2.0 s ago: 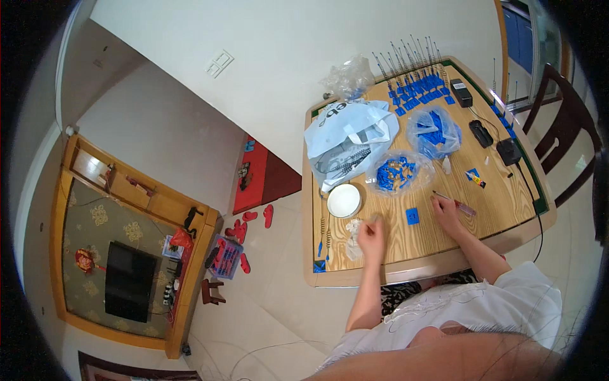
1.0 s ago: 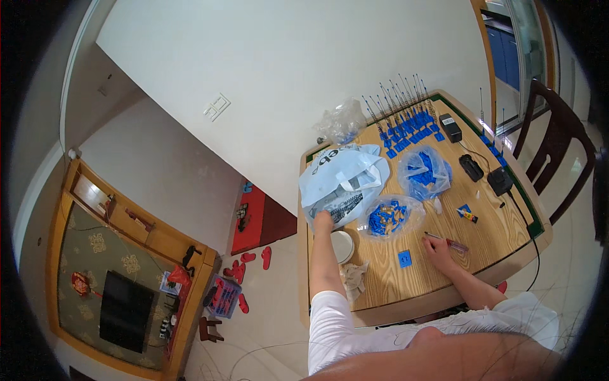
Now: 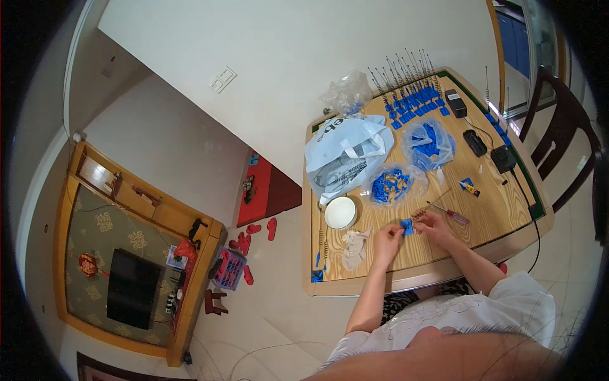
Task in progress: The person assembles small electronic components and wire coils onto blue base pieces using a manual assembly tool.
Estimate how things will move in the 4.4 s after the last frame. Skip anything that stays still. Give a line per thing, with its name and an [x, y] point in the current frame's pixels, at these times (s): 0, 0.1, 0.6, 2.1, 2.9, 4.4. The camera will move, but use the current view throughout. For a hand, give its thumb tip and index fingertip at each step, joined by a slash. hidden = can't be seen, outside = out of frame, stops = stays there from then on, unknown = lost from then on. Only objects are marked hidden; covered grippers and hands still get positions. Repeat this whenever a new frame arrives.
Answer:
black coiled wire antenna: [424, 210] [436, 206] [439, 206] [434, 210] [431, 212] [442, 206]
small blue cap: hidden hidden hidden [408, 207] [406, 208] [425, 207]
left hand: [400, 228]/[398, 227] [409, 224]/[408, 222] [399, 191]/[398, 187] [406, 210]/[407, 205] [405, 211]/[405, 205] [396, 197]/[394, 191]
right hand: [417, 224]/[415, 219] [423, 219]/[422, 214] [434, 210]/[435, 205] [428, 214]/[430, 207] [426, 215]/[427, 209] [430, 210]/[433, 204]

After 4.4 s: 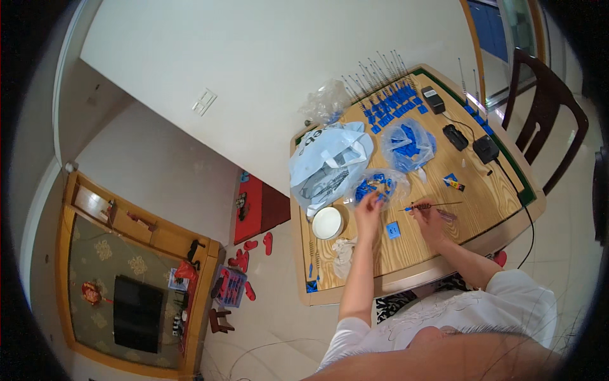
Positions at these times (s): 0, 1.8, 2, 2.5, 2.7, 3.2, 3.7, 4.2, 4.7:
black coiled wire antenna: [424, 206] [351, 186] [352, 184] [352, 187] [360, 177] [405, 194] [410, 187] [415, 182] [409, 219]
long blue connector sleeve: [377, 195] [364, 218] [364, 217] [364, 219] [365, 221] [368, 240] stops
small blue cap: [407, 209] [351, 223] [351, 221] [352, 224] [351, 205] [410, 212] [416, 206] stops
left hand: [378, 202]/[376, 197] [369, 219]/[366, 215] [369, 218]/[367, 214] [369, 220]/[367, 215] [369, 222]/[367, 218] [371, 238]/[369, 236] stops
right hand: [413, 211]/[416, 204] [365, 214]/[366, 208] [364, 212]/[367, 206] [364, 213]/[368, 208] [365, 199]/[368, 197] [410, 206]/[412, 204] [416, 200]/[416, 199] [417, 195]/[418, 194] [423, 226]/[424, 224]

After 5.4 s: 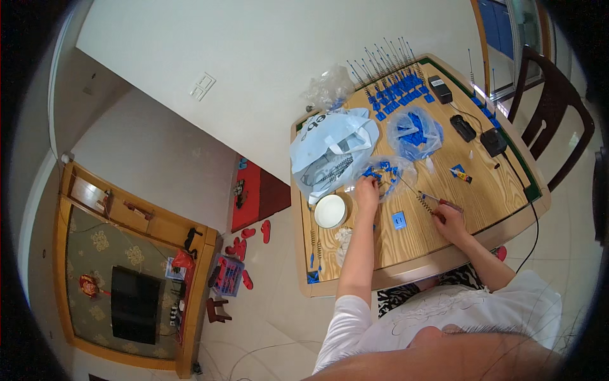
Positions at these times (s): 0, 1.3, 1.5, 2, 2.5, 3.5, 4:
small blue cap: hidden hidden [384, 185] [379, 244] hidden hidden hidden
left hand: [376, 181]/[375, 179] [379, 178]/[377, 175] [384, 190]/[382, 187] [385, 237]/[383, 234] [400, 247]/[404, 246] [406, 250]/[407, 245] [407, 249]/[408, 243]
right hand: [437, 217]/[438, 213] [434, 216]/[436, 214] [436, 217]/[437, 214] [435, 216]/[437, 212] [411, 250]/[408, 244] stops

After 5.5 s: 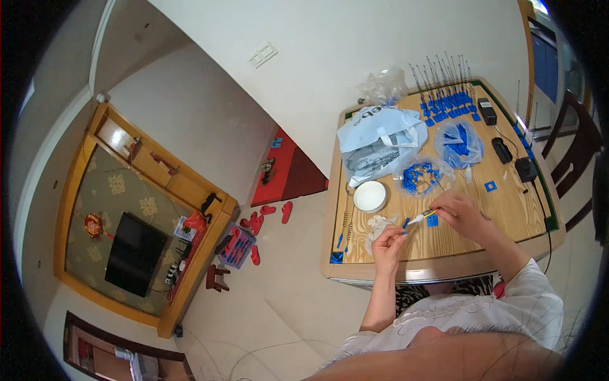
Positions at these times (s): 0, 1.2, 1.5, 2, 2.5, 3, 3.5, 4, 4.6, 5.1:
yellow glue tube with white nozzle: [424, 214] [412, 214] [413, 215] [410, 215] [411, 215] [411, 215] [411, 215] [485, 172] [499, 191] [495, 192]
right hand: [439, 213]/[436, 207] [429, 211]/[424, 206] [430, 212]/[425, 205] [429, 210]/[424, 205] [429, 213]/[424, 207] [429, 211]/[424, 205] [429, 213]/[424, 207] [489, 182]/[490, 177] [500, 194]/[502, 192] [455, 199]/[460, 198]

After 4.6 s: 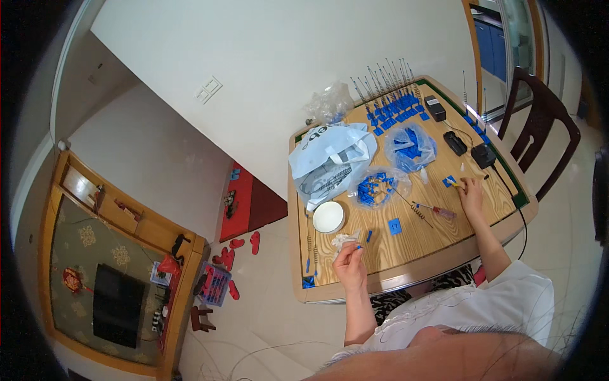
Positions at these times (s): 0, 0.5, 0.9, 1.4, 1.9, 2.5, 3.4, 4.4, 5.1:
black coiled wire antenna: [418, 211] [417, 210] [417, 209] [411, 206] [394, 218] [393, 227] [377, 228] [371, 232] [365, 228]
right hand: [461, 186]/[462, 184] [415, 201]/[420, 200] [417, 209]/[422, 204] [408, 198]/[405, 198] [380, 234]/[378, 230] [378, 245]/[376, 241] [372, 247]/[369, 242] [368, 250]/[369, 240] [365, 249]/[369, 237]

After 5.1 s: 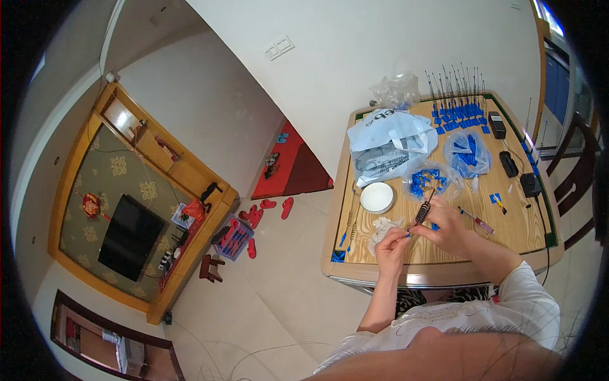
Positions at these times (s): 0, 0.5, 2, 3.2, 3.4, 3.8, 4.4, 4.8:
black coiled wire antenna: [422, 212] [413, 211] [420, 209] [436, 230] stops
left hand: [408, 239]/[406, 234] [407, 239]/[405, 234] [413, 242]/[415, 234] [413, 257]/[425, 246] stops
right hand: [414, 234]/[421, 224] [411, 231]/[417, 224] [419, 227]/[421, 224] [432, 242]/[433, 239] stops

